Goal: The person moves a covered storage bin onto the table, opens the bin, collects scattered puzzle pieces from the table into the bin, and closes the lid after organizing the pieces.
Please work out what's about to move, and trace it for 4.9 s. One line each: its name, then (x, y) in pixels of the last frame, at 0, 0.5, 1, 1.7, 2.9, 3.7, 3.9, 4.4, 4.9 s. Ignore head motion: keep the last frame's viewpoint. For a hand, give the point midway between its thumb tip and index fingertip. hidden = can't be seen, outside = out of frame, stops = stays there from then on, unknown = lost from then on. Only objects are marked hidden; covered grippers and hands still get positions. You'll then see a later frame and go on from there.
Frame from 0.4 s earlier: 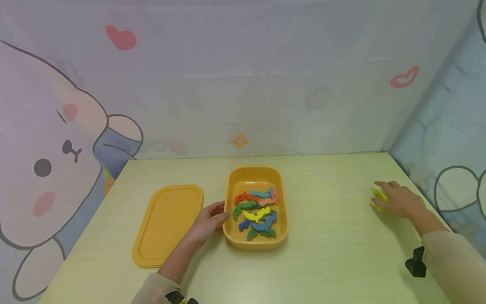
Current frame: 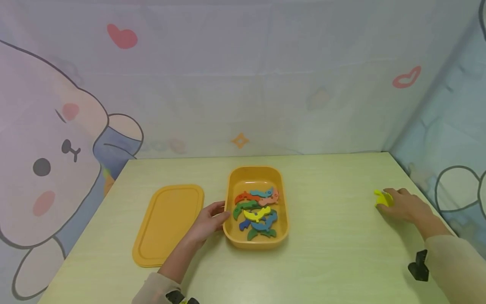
yellow crab-shaped puzzle piece: (386, 199) (384, 200) (382, 200) (371, 196) (338, 190) (315, 185) (310, 183) (296, 183) (280, 188)
right hand: (370, 194) (371, 198) (369, 197) (357, 194) (327, 188) (306, 184) (302, 182) (288, 183) (274, 187)

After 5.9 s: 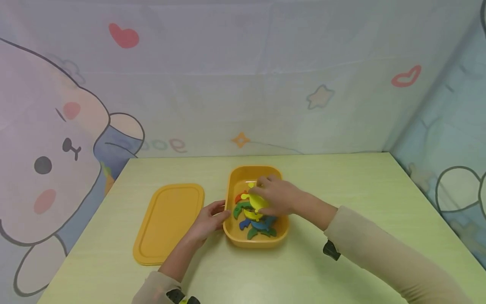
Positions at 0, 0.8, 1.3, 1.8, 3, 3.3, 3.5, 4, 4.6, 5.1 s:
yellow crab-shaped puzzle piece: (258, 201) (253, 214) stops
left hand: (228, 203) (229, 202) (228, 203) (224, 200) (183, 202) (172, 204) (165, 205) (150, 210) (144, 216) (149, 217)
right hand: (252, 199) (246, 202) (246, 199) (244, 195) (217, 194) (210, 195) (205, 197) (195, 204) (195, 218) (193, 220)

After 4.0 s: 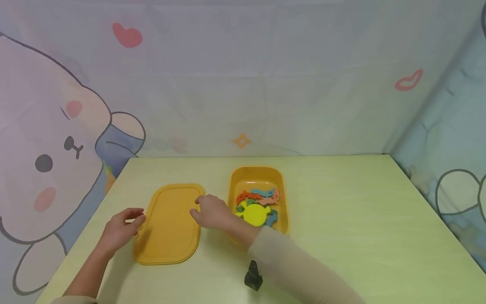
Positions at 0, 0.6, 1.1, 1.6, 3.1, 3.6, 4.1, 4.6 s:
orange-yellow plastic bin lid: (170, 223) (170, 223) (170, 224) (170, 225) (163, 213) (175, 207) (186, 203) (200, 203)
left hand: (150, 209) (144, 215) (149, 216) (148, 218) (141, 208) (152, 202) (160, 199) (174, 197)
right hand: (196, 204) (195, 218) (194, 220) (192, 219) (197, 198) (209, 193) (219, 190) (233, 192)

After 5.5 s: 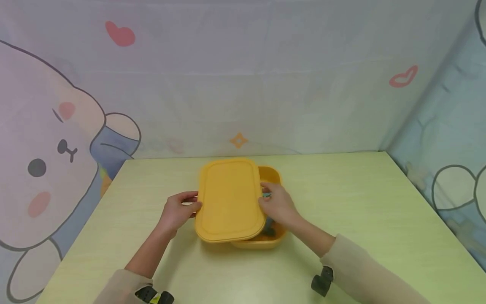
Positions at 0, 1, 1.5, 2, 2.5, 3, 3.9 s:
orange-yellow plastic bin lid: (230, 199) (256, 202) stops
left hand: (201, 195) (226, 196) (226, 196) (226, 197) (225, 197) (227, 209) (228, 213)
right hand: (258, 188) (282, 193) (282, 196) (282, 196) (280, 197) (277, 204) (277, 206)

